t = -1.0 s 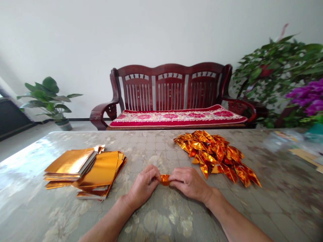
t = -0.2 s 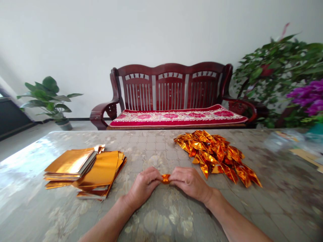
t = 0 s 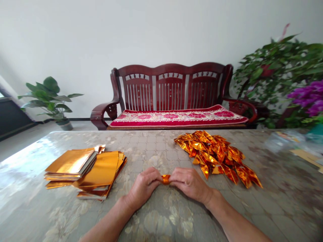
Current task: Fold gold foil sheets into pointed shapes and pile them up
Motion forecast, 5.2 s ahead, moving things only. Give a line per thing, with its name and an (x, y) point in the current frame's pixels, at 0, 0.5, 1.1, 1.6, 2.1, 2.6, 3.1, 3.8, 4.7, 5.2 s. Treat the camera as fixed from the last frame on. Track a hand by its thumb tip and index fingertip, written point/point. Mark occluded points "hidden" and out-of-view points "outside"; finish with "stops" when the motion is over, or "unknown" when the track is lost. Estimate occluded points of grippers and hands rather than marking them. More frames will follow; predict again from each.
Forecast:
right hand: (171, 183)/(168, 183) (170, 184)/(166, 184) (169, 183)/(166, 184) (169, 183)/(165, 185) (170, 182)/(166, 185) (171, 182)/(167, 186) (170, 182)/(168, 188) (171, 180)/(167, 182) (170, 180)/(164, 179) (171, 179)/(164, 174)

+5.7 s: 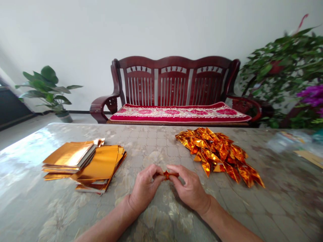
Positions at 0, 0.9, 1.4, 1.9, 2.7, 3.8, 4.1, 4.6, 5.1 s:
left hand: (162, 175)/(162, 178) (162, 180)/(164, 186) (159, 172)/(162, 169) (160, 172)/(164, 174) (158, 173)/(161, 176) (158, 175)/(163, 176) (158, 177)/(164, 177) (160, 179)/(165, 180) (159, 172)/(164, 173)
right hand: (173, 175)/(167, 167) (169, 178)/(161, 174) (174, 171)/(168, 163) (174, 173)/(168, 174) (173, 174)/(168, 176) (172, 175)/(165, 177) (171, 176)/(164, 178) (171, 178)/(165, 181) (172, 173)/(166, 174)

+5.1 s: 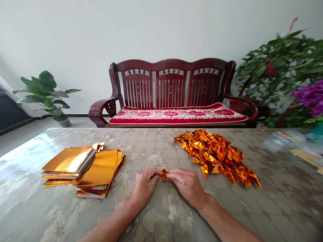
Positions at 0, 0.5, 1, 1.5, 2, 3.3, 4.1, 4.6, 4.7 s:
left hand: (158, 176)/(163, 176) (157, 175)/(160, 177) (157, 175)/(160, 179) (159, 175)/(163, 174) (157, 174)/(163, 172) (160, 172)/(162, 175) (162, 171)/(158, 167) (163, 171)/(158, 171) (163, 172)/(158, 172)

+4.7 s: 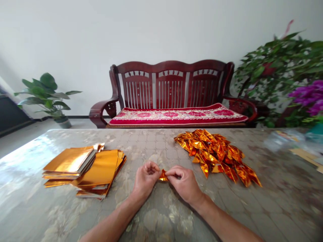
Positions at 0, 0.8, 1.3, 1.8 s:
left hand: (163, 172)/(159, 172) (152, 169)/(156, 161) (155, 176)/(161, 174) (158, 174)/(160, 175)
right hand: (169, 176)/(164, 177) (178, 176)/(166, 171) (177, 174)/(167, 169) (172, 174)/(166, 173)

